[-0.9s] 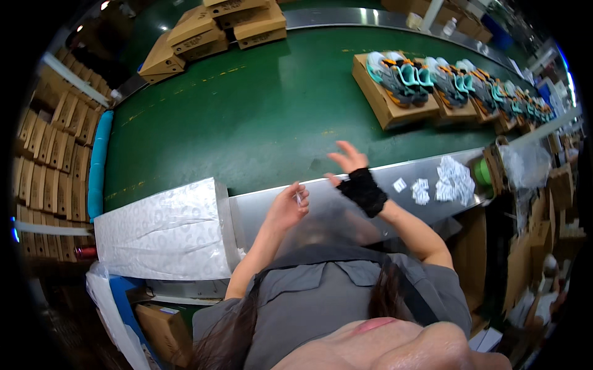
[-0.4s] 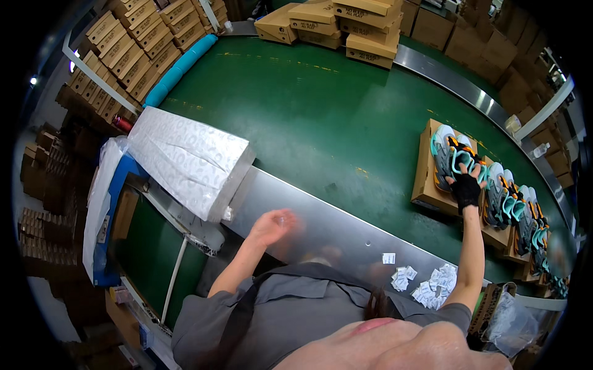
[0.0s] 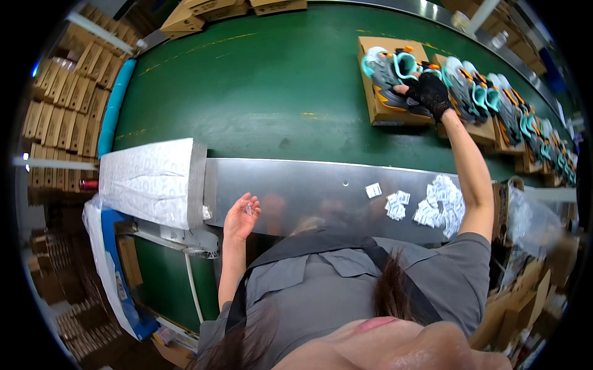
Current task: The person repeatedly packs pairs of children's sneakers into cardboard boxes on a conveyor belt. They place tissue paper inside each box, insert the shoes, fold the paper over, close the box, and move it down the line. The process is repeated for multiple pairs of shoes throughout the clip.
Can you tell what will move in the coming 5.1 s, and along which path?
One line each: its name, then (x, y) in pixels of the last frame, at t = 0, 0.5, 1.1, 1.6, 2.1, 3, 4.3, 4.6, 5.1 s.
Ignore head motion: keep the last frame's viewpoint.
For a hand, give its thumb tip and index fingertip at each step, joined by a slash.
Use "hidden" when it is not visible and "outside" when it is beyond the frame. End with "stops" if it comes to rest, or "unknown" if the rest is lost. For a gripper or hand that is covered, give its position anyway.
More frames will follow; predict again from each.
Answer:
grey and teal sneaker: (393, 80) (283, 198) (302, 208) (302, 208) (302, 208) (302, 208) (302, 208) (281, 197) hidden
grey and teal sneaker: (419, 70) (294, 167) (303, 178) stops
brown cardboard shoebox: (393, 92) (393, 92) (377, 84) (326, 107) stops
white patterned tissue paper sheet: (148, 182) (148, 182) (148, 182) (148, 182) (159, 165) (150, 174) (340, 97) (328, 110) (318, 100)
small white desiccant packet: (248, 209) (263, 134) (289, 142) (287, 145) (287, 145) (287, 145) (287, 145) hidden hidden
left hand: (245, 201)/(248, 195) (266, 136)/(269, 124) (297, 135)/(300, 129) (278, 137)/(276, 125) (171, 179)/(169, 179) (101, 179)/(100, 177) (247, 97)/(250, 100) (233, 116)/(234, 115) (269, 121)/(263, 103)
right hand: (398, 89)/(409, 81) (325, 216)/(313, 201) (356, 123)/(365, 99) (387, 177)/(401, 172) (375, 190)/(378, 187) (392, 178)/(389, 175) (348, 223)/(355, 206) (305, 216)/(310, 206) (277, 121)/(278, 120)

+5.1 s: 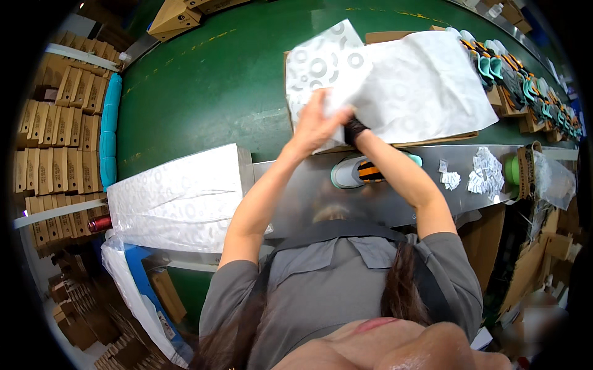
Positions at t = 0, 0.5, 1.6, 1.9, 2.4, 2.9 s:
grey and teal sneaker: (365, 171) (378, 167) (349, 90) hidden hidden hidden
brown cardboard shoebox: (343, 97) (343, 97) (337, 80) (319, 92) (312, 107) (198, 266)
white patterned tissue paper sheet: (389, 85) (375, 93) (343, 91) hidden hidden hidden
left hand: (348, 112)/(332, 92) (380, 185)/(374, 153) (289, 102)/(297, 101) (296, 116)/(291, 120) (249, 125)/(272, 114) (209, 327)/(207, 295)
right hand: (333, 111)/(331, 109) (412, 128)/(413, 119) (385, 131)/(393, 119) (374, 141)/(355, 121) (398, 110)/(401, 73) (384, 163)/(381, 152)

